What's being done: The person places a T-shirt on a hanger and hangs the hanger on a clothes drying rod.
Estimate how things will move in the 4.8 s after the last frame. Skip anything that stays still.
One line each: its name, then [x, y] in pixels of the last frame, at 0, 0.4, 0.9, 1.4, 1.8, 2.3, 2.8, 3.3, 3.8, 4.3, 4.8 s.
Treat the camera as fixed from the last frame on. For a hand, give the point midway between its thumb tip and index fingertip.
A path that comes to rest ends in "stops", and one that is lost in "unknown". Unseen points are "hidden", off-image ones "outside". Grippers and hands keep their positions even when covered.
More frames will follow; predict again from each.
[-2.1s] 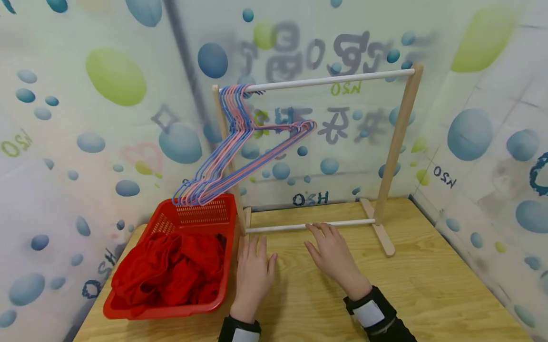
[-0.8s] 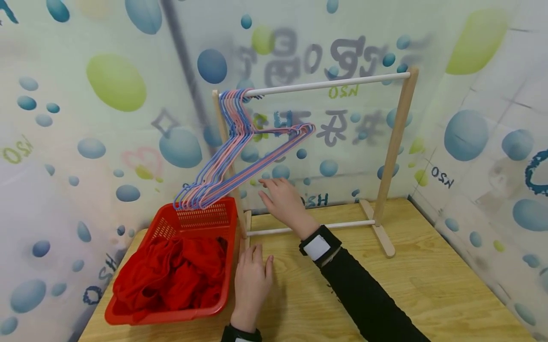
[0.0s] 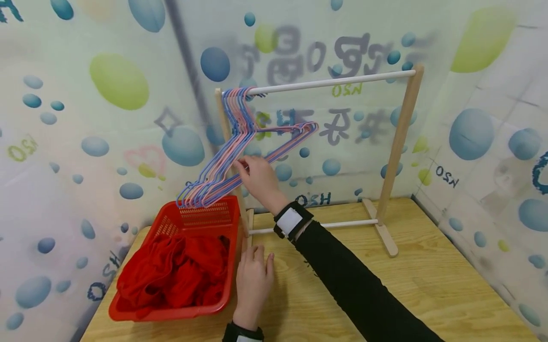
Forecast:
pink plastic hanger: [262, 152] [261, 152] [264, 153] [269, 152] [272, 153] [273, 146] [279, 161] [293, 181] [306, 191] [313, 203] [321, 216]
right hand: [241, 165] [237, 162] [242, 162] [248, 160] [252, 157] [255, 151] [268, 173] [286, 192] [304, 202] [313, 213] [321, 226]

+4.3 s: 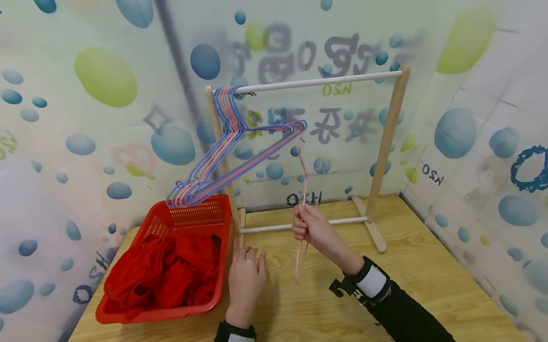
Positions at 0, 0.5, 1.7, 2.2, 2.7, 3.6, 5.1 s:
pink plastic hanger: [304, 201] [312, 214] [331, 231] [337, 231] [334, 230] [327, 245] [331, 248]
left hand: [268, 253] [265, 253] [259, 249] [249, 250] [234, 253] [161, 249] [165, 271]
right hand: [305, 211] [312, 224] [340, 249] [351, 246] [353, 245] [352, 249] [356, 251]

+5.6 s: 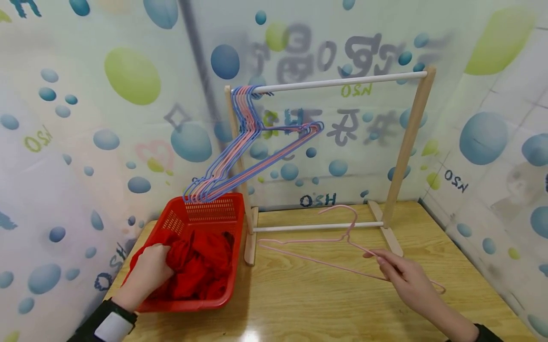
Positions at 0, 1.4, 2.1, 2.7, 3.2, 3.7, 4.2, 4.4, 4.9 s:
pink plastic hanger: [349, 252] [382, 240] stops
bright red T-shirt: [187, 264] [265, 227] [288, 266] [286, 270] [286, 268] [289, 269] [287, 267] [285, 267] [282, 266]
left hand: [177, 265] [246, 213] [280, 240] [271, 228] [273, 230] [280, 246] [271, 237] [268, 225] [262, 218]
right hand: [377, 257] [406, 244] [412, 246] [408, 246] [406, 247] [407, 247] [409, 248] [411, 247] [418, 250]

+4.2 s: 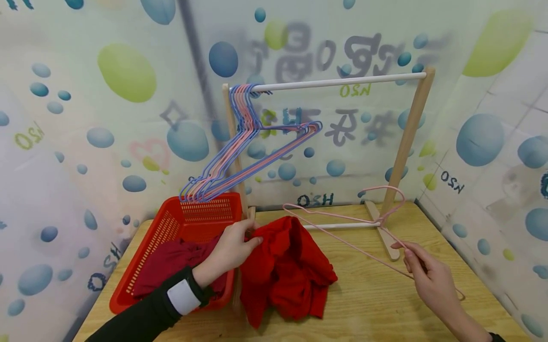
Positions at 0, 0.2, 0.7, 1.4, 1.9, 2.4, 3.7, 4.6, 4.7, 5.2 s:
pink plastic hanger: [376, 238] [378, 238] [379, 241] [395, 245] [394, 247] [390, 249] [389, 250] [377, 248] stops
bright red T-shirt: [286, 269] [284, 268] [280, 268] [281, 272] [280, 270] [277, 271] [278, 275] [279, 280] stops
left hand: [269, 237] [265, 225] [259, 218] [272, 231] [269, 227] [262, 222] [276, 230] [282, 241] stops
right hand: [406, 248] [408, 248] [415, 251] [428, 254] [426, 257] [423, 257] [419, 257] [406, 254] stops

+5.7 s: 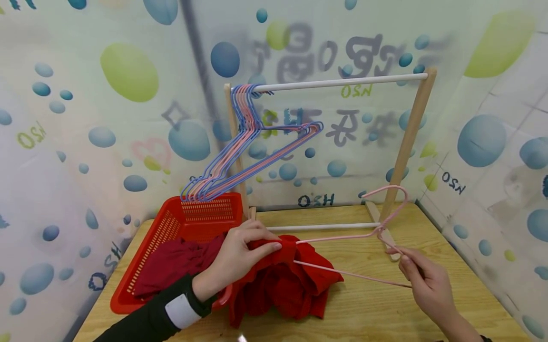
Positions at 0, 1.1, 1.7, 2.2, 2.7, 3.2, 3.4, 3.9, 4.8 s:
pink plastic hanger: [373, 248] [369, 244] [363, 242] [360, 241] [354, 241] [347, 242] [344, 242] [338, 242] [332, 245]
left hand: [288, 245] [292, 246] [294, 243] [296, 242] stops
right hand: [402, 253] [398, 248] [397, 241] [396, 239] [391, 243] [385, 243] [381, 243] [377, 245] [371, 247]

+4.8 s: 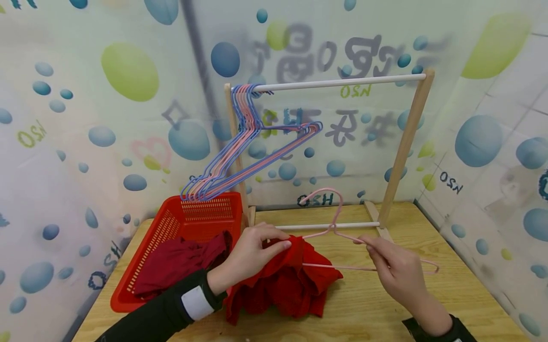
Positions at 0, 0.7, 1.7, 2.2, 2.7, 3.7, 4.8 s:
pink plastic hanger: [331, 243] [326, 246] [319, 247] [316, 247] [314, 246] [303, 227] [297, 200]
bright red T-shirt: [283, 278] [283, 278] [283, 278] [283, 278] [283, 278] [283, 271] [300, 261]
left hand: [299, 243] [301, 245] [303, 245] [304, 245] [302, 245] [291, 227] [282, 209]
right hand: [370, 245] [363, 246] [358, 249] [355, 248] [350, 247] [355, 264] [377, 222]

